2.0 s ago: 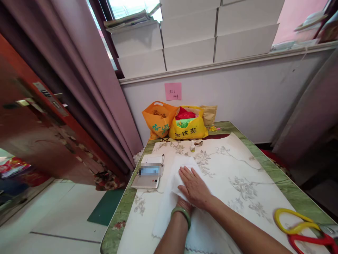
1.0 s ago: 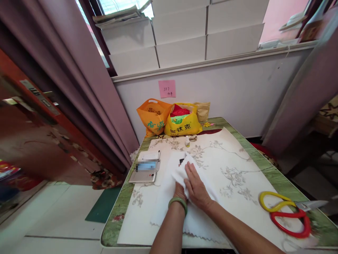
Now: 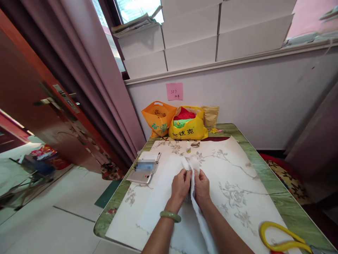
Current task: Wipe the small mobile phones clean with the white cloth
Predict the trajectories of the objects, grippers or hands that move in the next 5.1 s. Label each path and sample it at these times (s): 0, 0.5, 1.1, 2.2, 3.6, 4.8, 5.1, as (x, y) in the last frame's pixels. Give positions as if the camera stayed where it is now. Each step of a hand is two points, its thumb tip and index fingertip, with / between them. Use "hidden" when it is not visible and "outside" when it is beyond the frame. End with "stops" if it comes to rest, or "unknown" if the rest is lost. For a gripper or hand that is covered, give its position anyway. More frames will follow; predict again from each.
white cloth with zigzag edge: (193, 203) (194, 204) (191, 203) (195, 210) (196, 208) (193, 210) (188, 207)
small keypad mobile phone: (190, 182) (188, 186) (185, 192) (192, 190) (190, 178) (186, 175) (180, 166)
left hand: (190, 172)/(189, 179) (180, 171)/(181, 179) (185, 172)/(184, 182) (192, 195)/(188, 203) (185, 184)/(189, 189) (187, 174)/(187, 182) (179, 166)/(181, 174)
right hand: (194, 170)/(192, 170) (192, 173)/(189, 173) (186, 182)/(186, 186) (197, 174)/(197, 179) (199, 172)/(196, 176) (194, 173)/(189, 177) (188, 179)/(186, 183)

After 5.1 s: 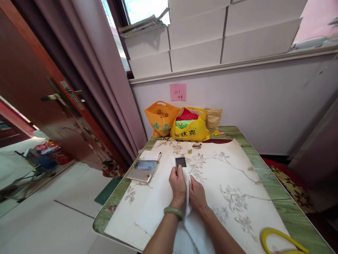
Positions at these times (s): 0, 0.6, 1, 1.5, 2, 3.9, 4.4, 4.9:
white cloth with zigzag edge: (187, 208) (190, 210) (191, 209) (197, 204) (192, 208) hidden (182, 219) (181, 225)
small keypad mobile phone: (181, 167) (184, 197) (189, 189) (190, 172) (187, 187) (184, 181) hidden hidden
left hand: (180, 166)/(181, 174) (185, 187)/(184, 200) (192, 181)/(190, 191) (188, 166)/(189, 174) (189, 175)/(191, 177) (180, 175)/(187, 174) (176, 182)/(182, 177) (177, 179)/(185, 174)
right hand: (188, 179)/(186, 184) (192, 176)/(191, 179) (197, 174)/(194, 179) (202, 173)/(199, 174) (192, 175)/(191, 169) unknown

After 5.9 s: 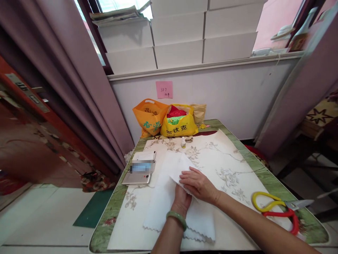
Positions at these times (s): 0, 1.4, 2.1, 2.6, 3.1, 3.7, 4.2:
white cloth with zigzag edge: (193, 208) (196, 205) (206, 193) (209, 192) (211, 190) (206, 196) (204, 193)
small keypad mobile phone: hidden (194, 181) (205, 174) (214, 169) (202, 167) (201, 171) (200, 158)
left hand: (187, 175)/(189, 173) (196, 175)/(197, 172) (205, 162)/(206, 165) (215, 162)/(212, 166) (202, 161)/(199, 164) (201, 165)/(202, 169) (195, 152)/(197, 161)
right hand: (186, 187)/(179, 183) (196, 163)/(194, 158) (213, 154)/(209, 154) unknown

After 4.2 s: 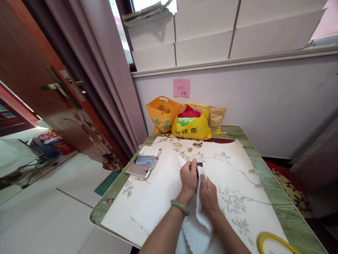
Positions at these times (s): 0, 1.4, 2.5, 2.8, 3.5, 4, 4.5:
small keypad mobile phone: (199, 169) (198, 187) (201, 168) (200, 176) (194, 171) (198, 187) (205, 182)
left hand: (195, 161)/(196, 171) (201, 194)/(196, 191) (196, 160)/(198, 169) (197, 168)/(196, 176) (190, 160)/(192, 169) (203, 198)/(197, 196) (206, 182)/(205, 192)
right hand: (203, 176)/(199, 182) (211, 172)/(209, 177) (211, 172)/(203, 173) unknown

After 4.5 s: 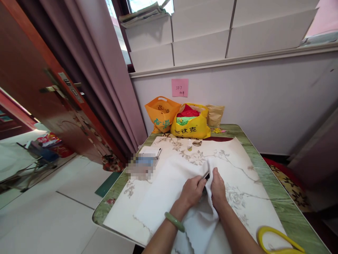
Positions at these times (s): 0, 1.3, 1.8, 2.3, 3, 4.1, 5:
white cloth with zigzag edge: (196, 210) (196, 207) (197, 209) (197, 207) (187, 211) (189, 208) (192, 205)
small keypad mobile phone: (205, 179) (196, 179) (199, 184) (195, 180) (178, 185) (183, 182) (188, 178)
left hand: (206, 180)/(204, 189) (197, 176)/(196, 183) (198, 176)/(199, 184) (192, 172)/(197, 176) (179, 173)/(189, 173) (175, 171)/(186, 170) (176, 172)/(189, 172)
right hand: (216, 168)/(208, 168) (203, 171)/(201, 177) (208, 170)/(204, 176) (210, 173)/(196, 175) (184, 191)/(180, 177) (188, 187)/(186, 171) (204, 175)/(201, 171)

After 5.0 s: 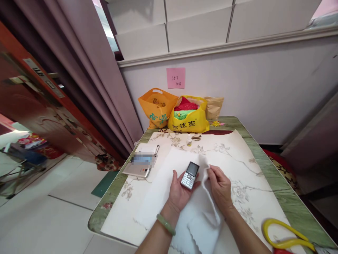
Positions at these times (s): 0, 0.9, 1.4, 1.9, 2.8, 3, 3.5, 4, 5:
white cloth with zigzag edge: (198, 205) (182, 217) (191, 206) (186, 200) (191, 207) (185, 213) (190, 207) (187, 206) (195, 200)
small keypad mobile phone: (190, 176) (187, 178) (186, 179) (186, 179) (185, 178) (186, 177) (187, 175) (183, 179) (187, 174)
right hand: (208, 173)/(204, 168) (177, 187)/(175, 171) (186, 180)/(188, 163) (186, 182)/(181, 169) (188, 173)/(190, 159) (179, 192)/(177, 172) (190, 173)/(191, 159) (182, 172)/(181, 158) (224, 251)/outside

